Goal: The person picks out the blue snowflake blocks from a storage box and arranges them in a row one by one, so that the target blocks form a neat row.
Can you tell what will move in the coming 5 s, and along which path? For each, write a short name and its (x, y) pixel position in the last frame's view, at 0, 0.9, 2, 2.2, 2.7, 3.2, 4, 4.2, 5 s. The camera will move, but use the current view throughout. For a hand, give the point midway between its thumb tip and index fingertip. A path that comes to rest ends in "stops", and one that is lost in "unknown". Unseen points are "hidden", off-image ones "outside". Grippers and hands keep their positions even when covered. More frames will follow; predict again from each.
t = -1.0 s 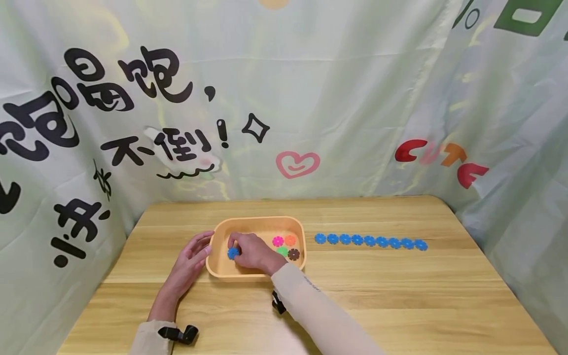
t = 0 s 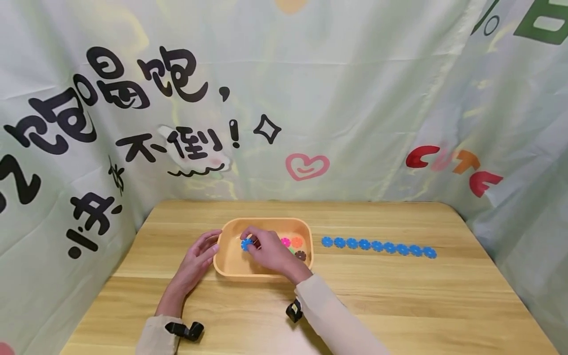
blue snowflake block: (247, 245) (260, 239) (304, 240) (318, 240) (347, 243) (374, 232) (421, 233) (431, 236) (446, 253)
right hand: (247, 244) (262, 241) (307, 244) (322, 242) (352, 244) (380, 233) (428, 234) (435, 237) (454, 252)

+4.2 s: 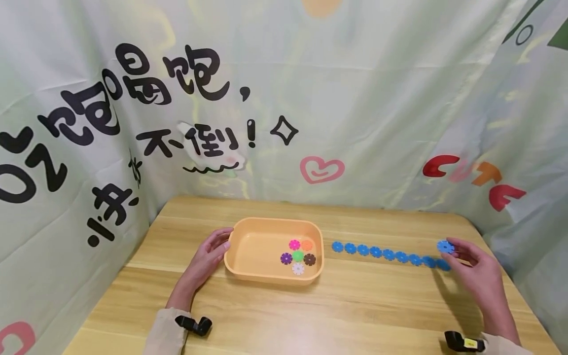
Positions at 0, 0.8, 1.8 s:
blue snowflake block: (446, 247) (461, 265) (458, 267)
right hand: (450, 248) (469, 264) (468, 266)

